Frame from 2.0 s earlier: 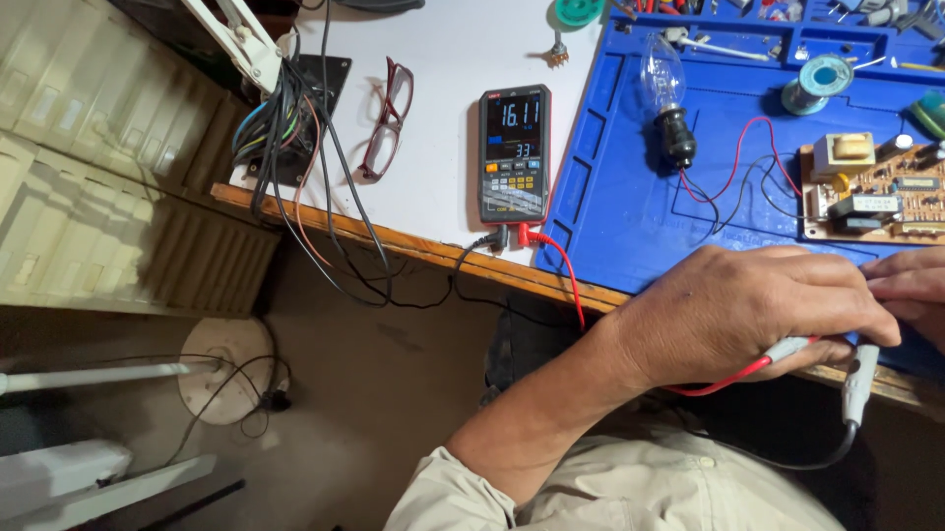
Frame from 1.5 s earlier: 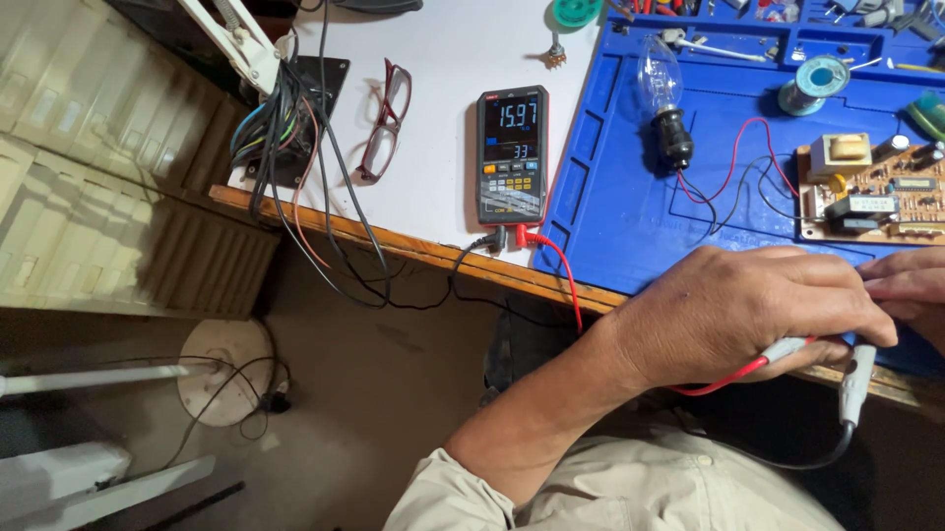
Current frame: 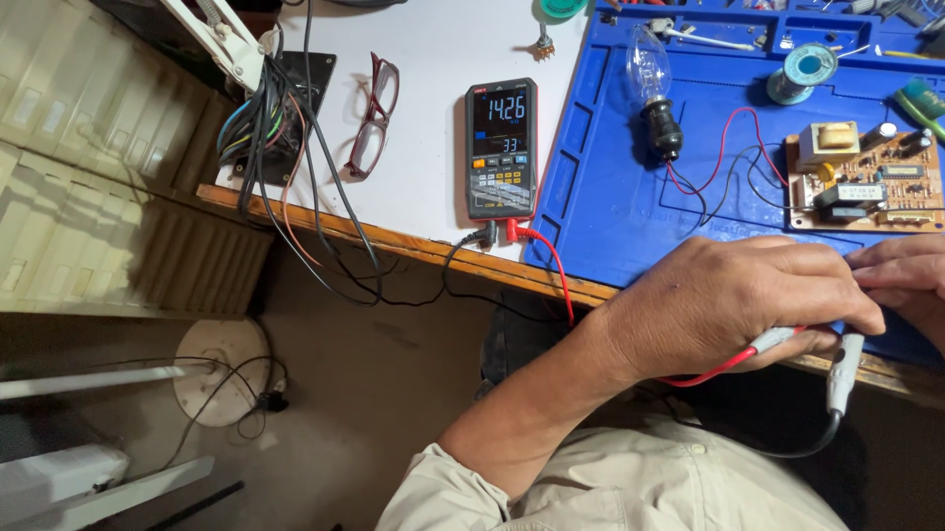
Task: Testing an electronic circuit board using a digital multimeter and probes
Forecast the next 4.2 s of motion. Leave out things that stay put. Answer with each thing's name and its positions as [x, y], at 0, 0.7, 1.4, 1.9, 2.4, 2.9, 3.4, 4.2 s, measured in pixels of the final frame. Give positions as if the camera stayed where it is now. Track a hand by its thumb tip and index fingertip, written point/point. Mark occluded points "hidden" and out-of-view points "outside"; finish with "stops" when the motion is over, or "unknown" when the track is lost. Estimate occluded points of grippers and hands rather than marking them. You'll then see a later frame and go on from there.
red test lead with grey clip: [771, 339] [770, 340] [773, 340] [774, 340] [775, 338] [776, 338] [741, 339] [768, 332]
black test lead with grey clip: [843, 372] [843, 373] [845, 373] [847, 373] [846, 372] [849, 371] [818, 372] [848, 362]
right hand: [871, 299]/[856, 277] [890, 300]/[865, 278] [884, 298]/[865, 274] [881, 294]/[861, 271] [894, 299]/[868, 266] [903, 293]/[873, 261] [920, 260]/[889, 243] [880, 328]/[886, 280]

